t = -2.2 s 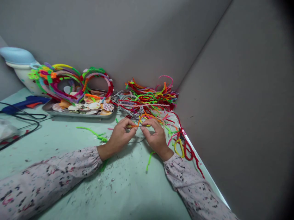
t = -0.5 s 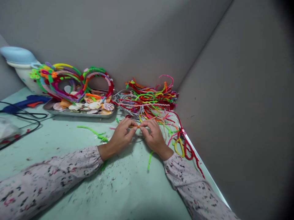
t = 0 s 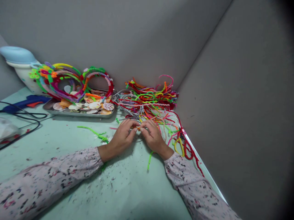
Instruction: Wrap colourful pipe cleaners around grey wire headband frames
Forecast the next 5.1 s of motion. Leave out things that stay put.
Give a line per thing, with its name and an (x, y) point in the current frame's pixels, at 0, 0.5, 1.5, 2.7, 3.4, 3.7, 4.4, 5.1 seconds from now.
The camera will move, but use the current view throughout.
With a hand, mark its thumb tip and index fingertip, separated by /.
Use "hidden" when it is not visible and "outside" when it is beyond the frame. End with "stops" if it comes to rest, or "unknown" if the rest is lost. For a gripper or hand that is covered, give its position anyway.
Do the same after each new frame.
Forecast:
orange pipe cleaner: (139, 128) (139, 126) (137, 129) (139, 126) (144, 130) (145, 136) (148, 141) (152, 128)
left hand: (137, 128)/(140, 128) (135, 124)/(138, 125) (132, 122)/(134, 120) (131, 119)/(132, 118) (133, 122)/(135, 122) (135, 125)/(138, 126) (137, 126)/(139, 127) (137, 127)/(140, 129)
right hand: (141, 128)/(140, 130) (147, 125)/(146, 121) (136, 133)/(137, 132) (134, 138)/(135, 139) (142, 130)/(135, 125) (142, 129)/(140, 126) (141, 130)/(137, 130) (141, 128)/(140, 126)

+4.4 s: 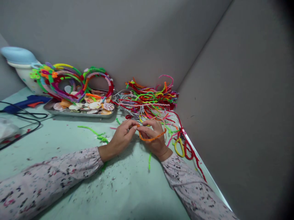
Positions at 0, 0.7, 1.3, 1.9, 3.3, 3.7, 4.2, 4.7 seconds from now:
orange pipe cleaner: (148, 141) (152, 128) (148, 122) (147, 121) (146, 122) (141, 119) (140, 120) (139, 124)
right hand: (141, 130)/(137, 129) (141, 128)/(140, 125) (140, 128)/(142, 128) (141, 128)/(142, 131) (142, 127)/(144, 133) (144, 127)/(144, 125) (141, 128)/(140, 125) (141, 128)/(139, 126)

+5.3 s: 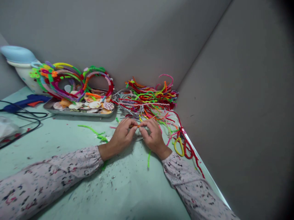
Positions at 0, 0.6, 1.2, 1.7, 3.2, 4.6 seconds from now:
orange pipe cleaner: (139, 126) (140, 128) (140, 128) (140, 127) (137, 129) (148, 138)
left hand: (136, 127)/(138, 127) (137, 127)/(138, 128) (137, 128)/(139, 129) (137, 127)/(140, 127) (130, 119)/(131, 118) (137, 126)/(139, 126)
right hand: (140, 128)/(140, 127) (142, 126)/(141, 129) (142, 126)/(142, 132) (143, 126)/(141, 130) (140, 134)/(136, 132) (142, 129)/(138, 125)

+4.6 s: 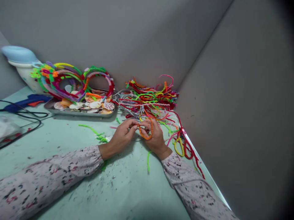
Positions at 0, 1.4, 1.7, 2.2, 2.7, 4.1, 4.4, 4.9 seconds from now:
orange pipe cleaner: (148, 138) (146, 123) (146, 123) (145, 122) (144, 123) (141, 123) (142, 126) (141, 127)
right hand: (142, 129)/(139, 125) (142, 128)/(141, 126) (142, 127)/(141, 129) (142, 127)/(142, 131) (142, 127)/(142, 132) (146, 124)/(144, 123) (148, 125)/(148, 125) (147, 124)/(144, 122)

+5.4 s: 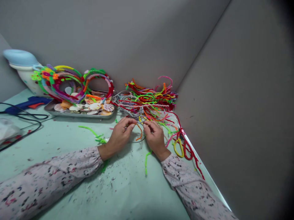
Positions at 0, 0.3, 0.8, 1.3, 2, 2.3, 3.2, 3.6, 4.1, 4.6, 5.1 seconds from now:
orange pipe cleaner: (142, 131) (142, 132) (139, 134) (138, 133) (139, 134) (140, 133) (140, 126) stops
left hand: (134, 124)/(136, 123) (135, 125)/(137, 122) (134, 126)/(136, 126) (135, 126)/(138, 127) (136, 127)/(138, 129) (135, 127)/(138, 127) (135, 127)/(137, 129) (135, 129)/(136, 131) (135, 130)/(136, 131) (136, 131)/(137, 131) (137, 132)/(137, 132)
right hand: (146, 125)/(142, 123) (144, 126)/(142, 123) (144, 126)/(142, 125) (140, 130)/(137, 129) (141, 129)/(139, 126) (140, 129)/(139, 125) (141, 129)/(140, 127) (138, 130)/(139, 129) (139, 130)/(139, 129) (140, 129)/(140, 131) (141, 128)/(140, 132)

